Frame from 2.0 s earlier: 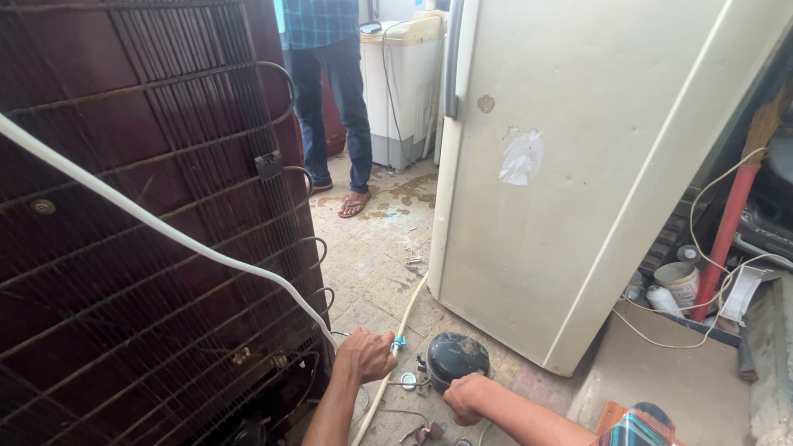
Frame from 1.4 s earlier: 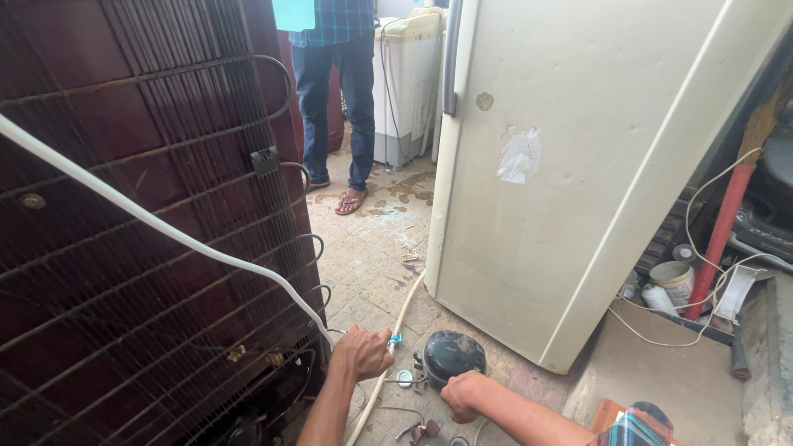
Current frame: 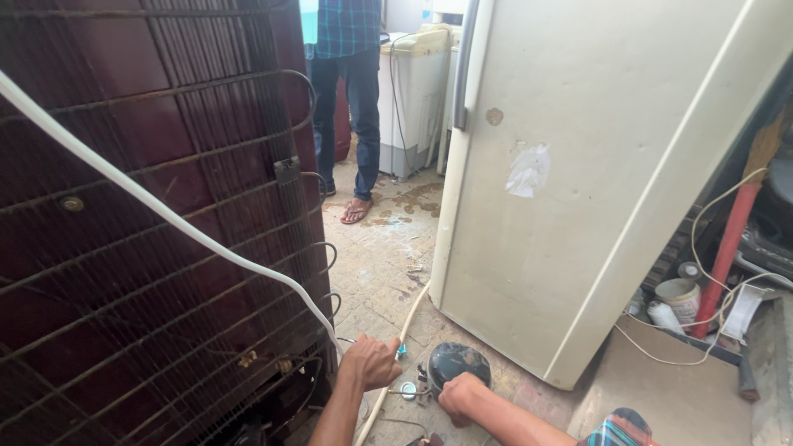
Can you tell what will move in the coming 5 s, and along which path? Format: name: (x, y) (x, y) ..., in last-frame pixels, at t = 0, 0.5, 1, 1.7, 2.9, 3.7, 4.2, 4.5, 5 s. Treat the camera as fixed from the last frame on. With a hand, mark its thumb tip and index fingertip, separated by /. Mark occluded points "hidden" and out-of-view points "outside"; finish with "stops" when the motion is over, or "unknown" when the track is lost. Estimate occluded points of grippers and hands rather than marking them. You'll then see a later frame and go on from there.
white insulated pipe with thin capillary tube end: (204, 240) (208, 236) (211, 241) (234, 250) (278, 273) (282, 275) (283, 281) (288, 286) (291, 289)
left hand: (387, 363)/(384, 356) (392, 365)/(388, 351) (393, 365)/(388, 354) (403, 361)/(395, 344) (402, 350)/(396, 339) (418, 354)/(394, 341) (399, 348)/(397, 328) (407, 349)/(398, 329) (400, 348)/(392, 341)
right hand: (466, 420)/(464, 412) (445, 400)/(444, 401) (440, 401)/(442, 400) (442, 384)/(444, 388) (437, 395)/(428, 381) (430, 393)/(424, 380) (438, 392)/(436, 381) (426, 376)/(429, 380) (424, 364)/(439, 373)

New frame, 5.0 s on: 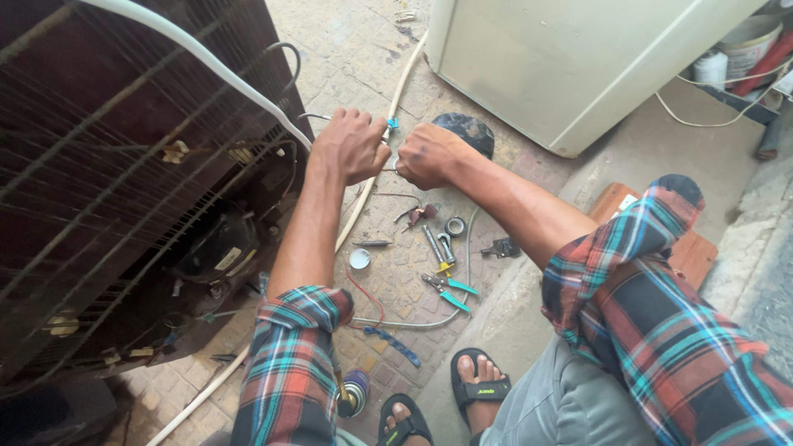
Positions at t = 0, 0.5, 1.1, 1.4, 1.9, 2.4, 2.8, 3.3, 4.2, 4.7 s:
white insulated pipe with thin capillary tube end: (217, 64) (280, 125) (333, 180) (336, 180) (333, 181) (285, 122) (268, 101) (280, 109) (273, 118) (271, 118)
left hand: (383, 145)/(373, 138) (380, 137)/(364, 131) (372, 128)/(352, 128) (379, 128)/(360, 119) (379, 128)/(362, 118) (379, 131)/(365, 112) (382, 128)/(373, 104) (379, 128)/(360, 120) (367, 128)/(345, 137) (378, 186)/(379, 172)
right hand: (413, 163)/(431, 172) (559, 164)/(580, 171) (618, 311)/(630, 298) (629, 287)/(645, 256) (633, 270)/(642, 239) (628, 271)/(638, 236) (617, 265)/(632, 232) (622, 267)/(632, 231) (595, 283)/(601, 263) (482, 361)/(476, 335)

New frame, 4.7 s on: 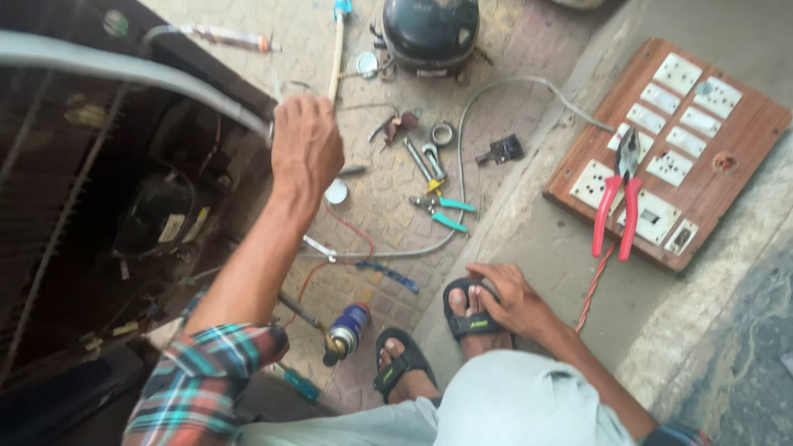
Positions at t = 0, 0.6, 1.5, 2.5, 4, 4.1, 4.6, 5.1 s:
red-handled pliers: (622, 183) (622, 183) (622, 183) (622, 183) (616, 149) (623, 144) (654, 127) (672, 85)
white insulated pipe with thin capillary tube end: (161, 77) (160, 142) (317, 215) (306, 239) (267, 185) (271, 187) (277, 190) (282, 186)
left hand: (322, 124)/(319, 107) (307, 95)/(307, 88) (496, 215)/(512, 175) (493, 227)/(507, 188) (391, 197)/(384, 185) (390, 197)/(383, 185) (395, 194)/(387, 183) (398, 197)/(389, 188)
right hand: (482, 292)/(472, 267) (486, 294)/(478, 269) (488, 286)/(487, 269) (490, 288)/(489, 274) (575, 185)/(625, 168) (601, 174)/(644, 156) (664, 179)/(654, 134) (684, 99)/(703, 91)

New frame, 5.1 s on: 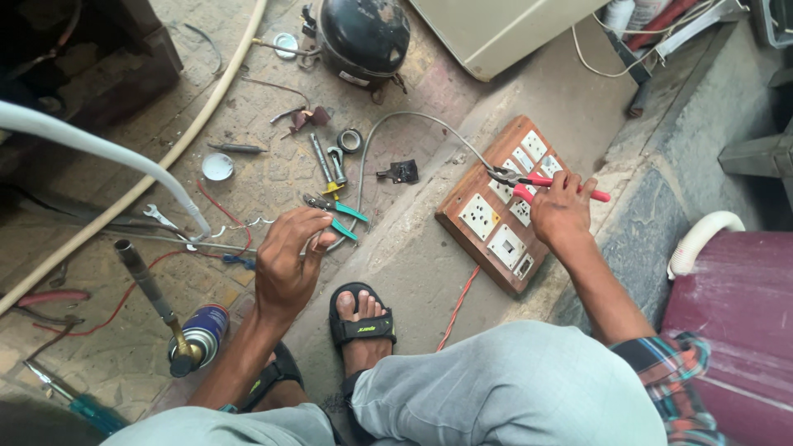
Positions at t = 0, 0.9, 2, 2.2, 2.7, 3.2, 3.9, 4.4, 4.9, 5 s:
red-handled pliers: (530, 182) (546, 108) (384, 234) (386, 234) (408, 245) (419, 246) (427, 235) (422, 225) (389, 221) (381, 219)
white insulated pipe with thin capillary tube end: (174, 186) (185, 192) (224, 225) (228, 219) (225, 224) (220, 227) (214, 252) (236, 218) (252, 206) (256, 206)
left hand: (333, 233)/(324, 221) (343, 238)/(335, 226) (353, 249)/(345, 236) (350, 244)/(342, 243) (363, 253)/(351, 229) (363, 247)/(354, 224) (360, 230)/(357, 208) (349, 233)/(357, 204) (357, 228)/(352, 219) (357, 230)/(352, 225)
right hand: (543, 197)/(551, 195) (562, 154)/(574, 128) (424, 267)/(404, 249) (436, 255)/(404, 232) (452, 261)/(435, 239) (460, 267)/(448, 241) (474, 268)/(456, 240) (476, 253)/(453, 226) (421, 262)/(402, 237) (417, 261)/(399, 239)

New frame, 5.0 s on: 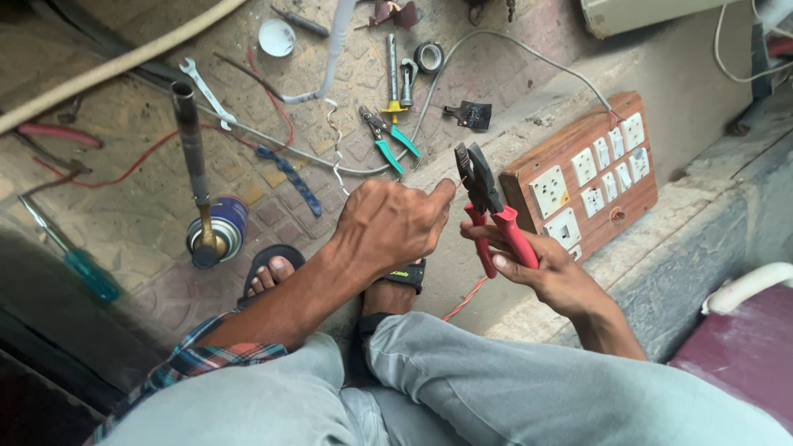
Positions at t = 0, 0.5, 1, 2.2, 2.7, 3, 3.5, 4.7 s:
red-handled pliers: (489, 208) (486, 213) (488, 211) (481, 217) (465, 188) (497, 209) (488, 200) (506, 220)
white insulated pipe with thin capillary tube end: (335, 134) (344, 127) (335, 135) (327, 137) (353, 148) (346, 147) (341, 125) (368, 157)
left hand: (442, 207)/(437, 198) (444, 205)/(445, 192) (450, 201)/(441, 191) (430, 217)/(451, 201) (461, 242)/(451, 232) (464, 209)/(447, 206) (465, 206)/(447, 197) (463, 199)/(449, 191)
right hand: (495, 265)/(475, 230) (487, 261)/(472, 228) (489, 245)/(485, 223) (485, 246)/(481, 205) (441, 183)/(438, 161) (485, 253)/(493, 228) (471, 242)/(471, 210) (510, 263)/(493, 245)

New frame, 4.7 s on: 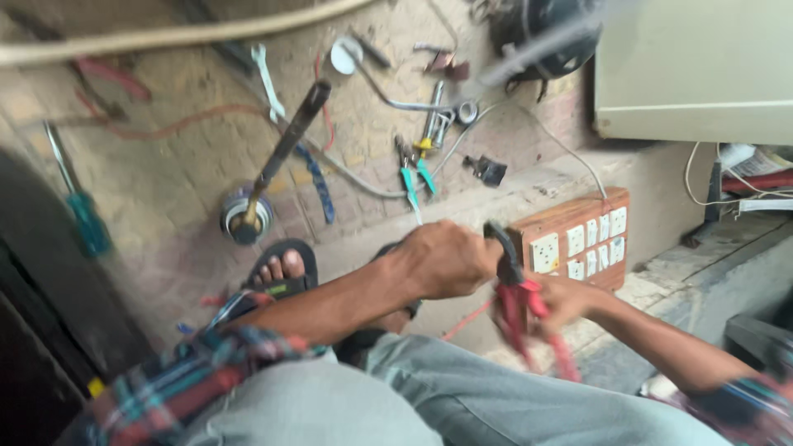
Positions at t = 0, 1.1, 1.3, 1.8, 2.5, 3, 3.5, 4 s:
red-handled pliers: (518, 287) (527, 276) (515, 278) (513, 282) (511, 282) (505, 298) (497, 301) (475, 280)
white insulated pipe with thin capillary tube end: (418, 204) (403, 156) (407, 156) (407, 160) (406, 164) (412, 165) (408, 153) (471, 172)
left hand: (496, 261)/(482, 251) (483, 249)/(477, 242) (485, 247)/(482, 239) (490, 250)/(484, 240) (491, 249)/(480, 244) (489, 258)/(481, 254) (483, 253)/(469, 253) (471, 330)/(449, 321)
right hand: (517, 327)/(502, 307) (519, 313)/(508, 261) (522, 318)/(512, 261) (520, 320)/(505, 274) (515, 318)/(506, 288) (515, 340)/(491, 320) (509, 338)/(481, 317) (473, 317)/(455, 295)

